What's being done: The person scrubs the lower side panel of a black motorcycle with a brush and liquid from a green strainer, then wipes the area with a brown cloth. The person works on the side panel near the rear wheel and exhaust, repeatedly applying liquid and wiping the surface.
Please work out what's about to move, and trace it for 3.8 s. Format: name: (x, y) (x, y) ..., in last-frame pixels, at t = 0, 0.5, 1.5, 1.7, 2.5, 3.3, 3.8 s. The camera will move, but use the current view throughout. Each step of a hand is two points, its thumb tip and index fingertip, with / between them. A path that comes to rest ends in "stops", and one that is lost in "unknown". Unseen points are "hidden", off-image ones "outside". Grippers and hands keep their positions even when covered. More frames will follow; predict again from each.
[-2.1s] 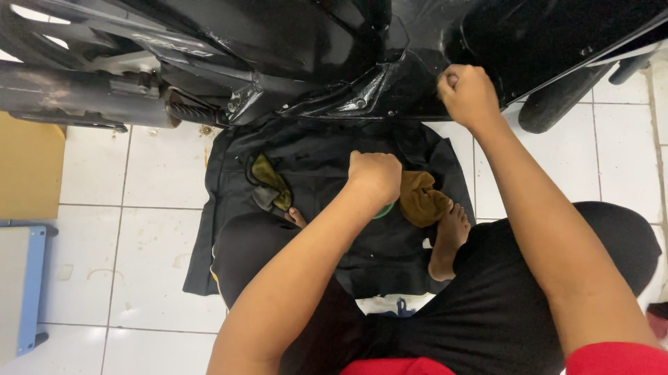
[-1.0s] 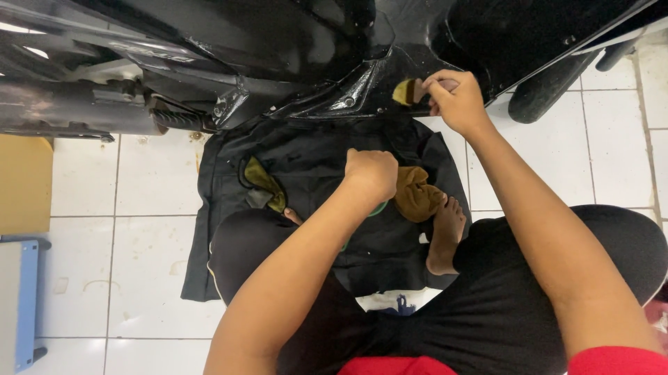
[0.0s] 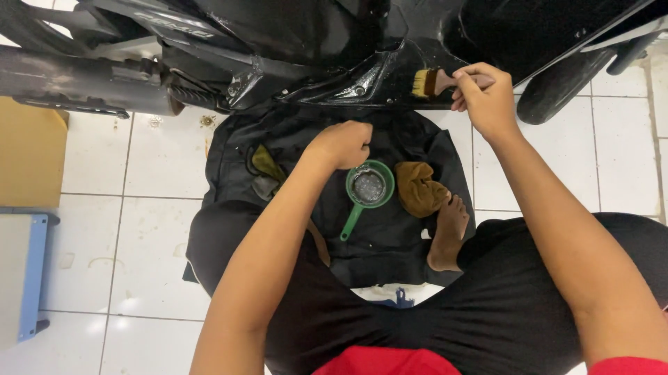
wooden-handled paint brush: (440, 81) (412, 130) (368, 180) (373, 183) stops
brown cloth: (420, 189) (420, 189) (420, 189) (420, 189) (418, 182) (407, 188) (428, 167)
left hand: (359, 147)/(358, 148) (363, 147)/(360, 146) (363, 195)/(354, 207) (365, 195)/(360, 210) (421, 177)/(416, 167) (414, 213)/(410, 191) (425, 201)/(422, 173)
right hand: (458, 73)/(451, 80) (427, 121)/(421, 125) (374, 181)/(373, 177) (380, 181)/(387, 178) (435, 174)/(431, 166) (411, 194)/(412, 179) (436, 171)/(437, 168)

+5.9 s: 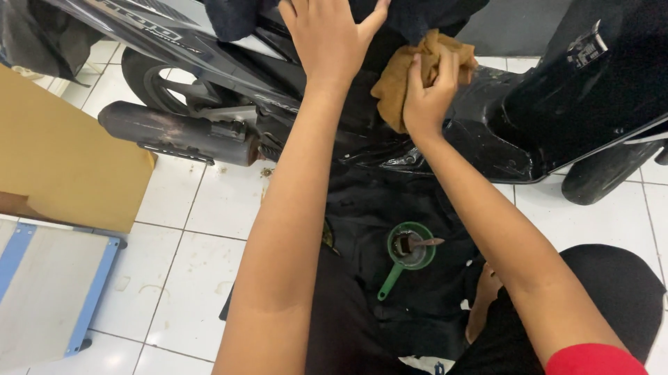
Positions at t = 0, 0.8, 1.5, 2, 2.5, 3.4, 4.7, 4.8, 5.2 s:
brown cloth: (412, 78) (418, 75) (420, 69) (334, 116) (296, 95) (335, 82) (337, 83) (348, 87) (314, 73)
left hand: outside (364, 6)/outside (389, 31)/outside (404, 30)/outside (397, 30)/outside (261, 44)/(278, 7) (222, 31)/outside (229, 39)/outside (238, 42)/outside
right hand: (426, 53)/(429, 49) (426, 57)/(431, 60) (372, 75)/(392, 55) (311, 73)/(314, 44) (302, 62)/(301, 47) (316, 72)/(319, 45) (327, 76)/(327, 51) (339, 81)/(336, 56) (285, 53)/(284, 37)

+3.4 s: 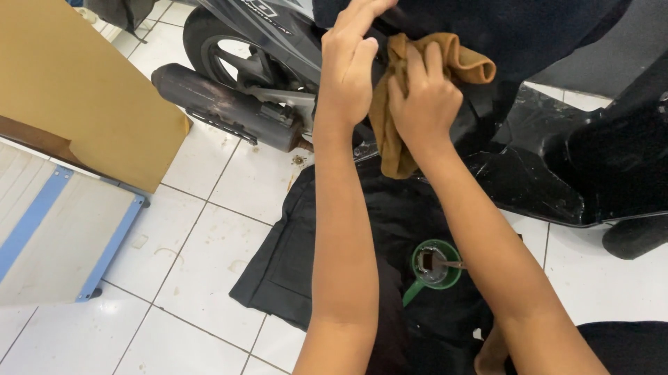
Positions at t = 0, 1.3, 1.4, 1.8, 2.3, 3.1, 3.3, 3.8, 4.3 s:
brown cloth: (417, 89) (419, 91) (429, 96) (402, 76) (414, 84) (403, 81) (404, 80) (413, 91) (448, 128)
left hand: (370, 39)/(397, 3) (346, 20)/outside (351, 30)/outside (355, 34)/outside (348, 23)/outside (348, 23)/outside (349, 24)/outside (353, 25)/outside (397, 31)/(427, 19)
right hand: (399, 75)/(411, 48) (410, 81)/(418, 56) (421, 88)/(426, 62) (378, 50)/(382, 33) (393, 69)/(394, 43) (382, 58)/(386, 29) (382, 56)/(387, 37) (393, 72)/(398, 47) (469, 113)/(469, 120)

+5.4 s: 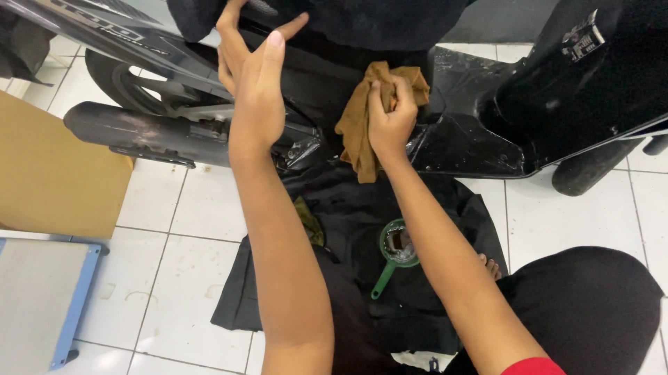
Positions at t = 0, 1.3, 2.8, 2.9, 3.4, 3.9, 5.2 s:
brown cloth: (372, 112) (402, 117) (412, 132) (412, 132) (408, 126) (409, 138) (399, 136)
left hand: (273, 37)/(307, 16) (376, 70)/(386, 52) (379, 68)/(382, 45) stops
right hand: (381, 83)/(385, 99) (419, 86)/(418, 103) (420, 105)/(421, 111) (422, 102)/(422, 108) (417, 99)/(418, 101) (425, 108)/(419, 94) (410, 113)/(412, 123)

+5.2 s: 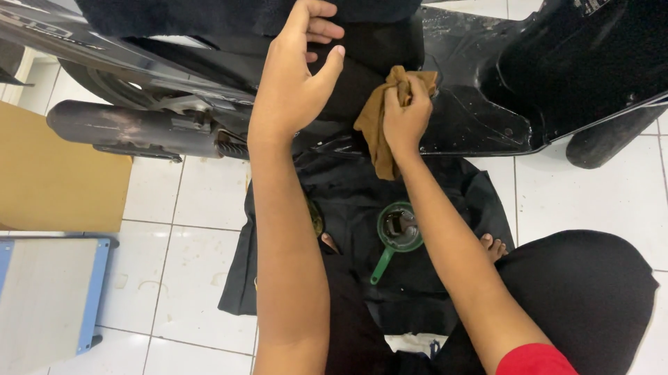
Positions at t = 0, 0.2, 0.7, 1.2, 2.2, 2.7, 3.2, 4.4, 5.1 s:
brown cloth: (384, 117) (396, 123) (396, 128) (393, 125) (384, 132) (383, 132) (384, 124) (365, 117) (350, 96)
left hand: (338, 49)/(337, 17) (337, 48)/(336, 16) (339, 50)/(336, 17) (339, 52)/(337, 17) (318, 51)/(328, 57) (127, 60)/(139, 54) (209, 84)/(205, 100) (193, 84)/(194, 89) (191, 105)/(195, 92)
right hand: (396, 89)/(398, 100) (412, 95)/(413, 105) (408, 101)/(413, 109) (412, 95)/(412, 105) (401, 105)/(398, 119) (399, 121)/(402, 120) (389, 107)/(401, 91) (354, 120)/(354, 100) (332, 120)/(315, 99)

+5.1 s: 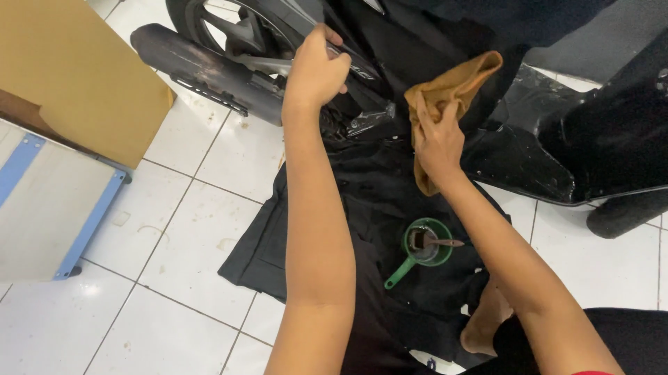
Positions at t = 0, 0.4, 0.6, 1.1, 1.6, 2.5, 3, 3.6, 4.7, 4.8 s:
brown cloth: (449, 102) (424, 80) (440, 94) (397, 59) (385, 41) (380, 70) (380, 60) (399, 89) (389, 92) (384, 88)
left hand: (337, 58)/(339, 49) (339, 68)/(342, 50) (339, 67)/(340, 46) (333, 69)/(320, 43) (332, 69)/(312, 39) (326, 71)/(329, 59) (326, 71)/(308, 31) (320, 70)/(300, 32) (335, 69)/(309, 30) (336, 67)/(310, 29)
right hand: (420, 120)/(418, 94) (406, 103)/(391, 82) (425, 114)/(410, 91) (381, 68)/(372, 52) (378, 44)/(374, 47) (378, 75)/(376, 66) (369, 63)/(354, 23) (392, 92)/(380, 61) (377, 97)/(378, 69) (371, 91)/(375, 88)

